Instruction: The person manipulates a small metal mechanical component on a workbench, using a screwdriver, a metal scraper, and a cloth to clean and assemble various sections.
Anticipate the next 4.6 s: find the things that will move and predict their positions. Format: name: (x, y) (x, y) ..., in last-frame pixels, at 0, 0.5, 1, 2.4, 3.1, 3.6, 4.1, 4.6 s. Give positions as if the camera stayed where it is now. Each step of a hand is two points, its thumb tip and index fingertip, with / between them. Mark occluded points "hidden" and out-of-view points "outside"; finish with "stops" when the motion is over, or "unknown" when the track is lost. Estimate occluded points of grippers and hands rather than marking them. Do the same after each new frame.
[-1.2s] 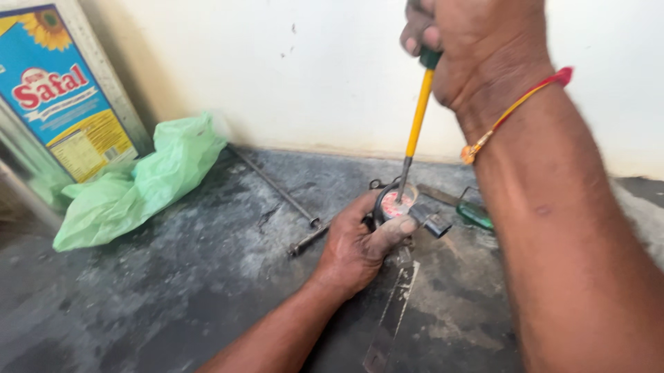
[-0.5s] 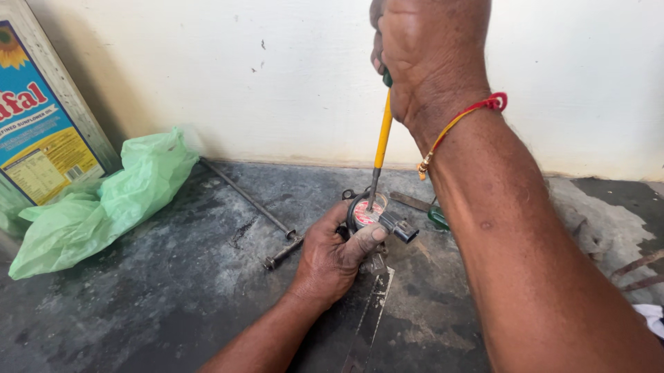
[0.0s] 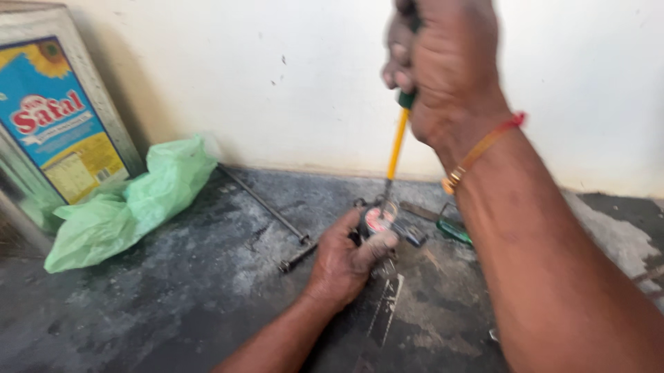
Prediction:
green-handled screwdriver with yellow shaft: (405, 112) (491, 130) (390, 277) (379, 314) stops
small metal component with red label and connector: (382, 226) (378, 223) (367, 217) (376, 223) (389, 233) (360, 201) (344, 218) (318, 190)
gray cloth: (614, 234) (614, 234) (614, 234) (614, 234) (614, 234) (614, 234) (597, 245) (296, 257)
left hand: (397, 239)/(391, 221) (397, 239)/(374, 208) (386, 225)/(370, 209) (364, 248)/(371, 202) (370, 252)/(384, 209) (366, 223)/(354, 196) (331, 200)/(341, 198) (332, 201)/(358, 200)
right hand: outside/(414, 17) (539, 110)/(526, 133) (339, 370)/(364, 359) (431, 223)/(404, 221) (422, 210)/(404, 229) (446, 178)/(433, 190) (554, 204)/(579, 192) (348, 264)/(343, 221)

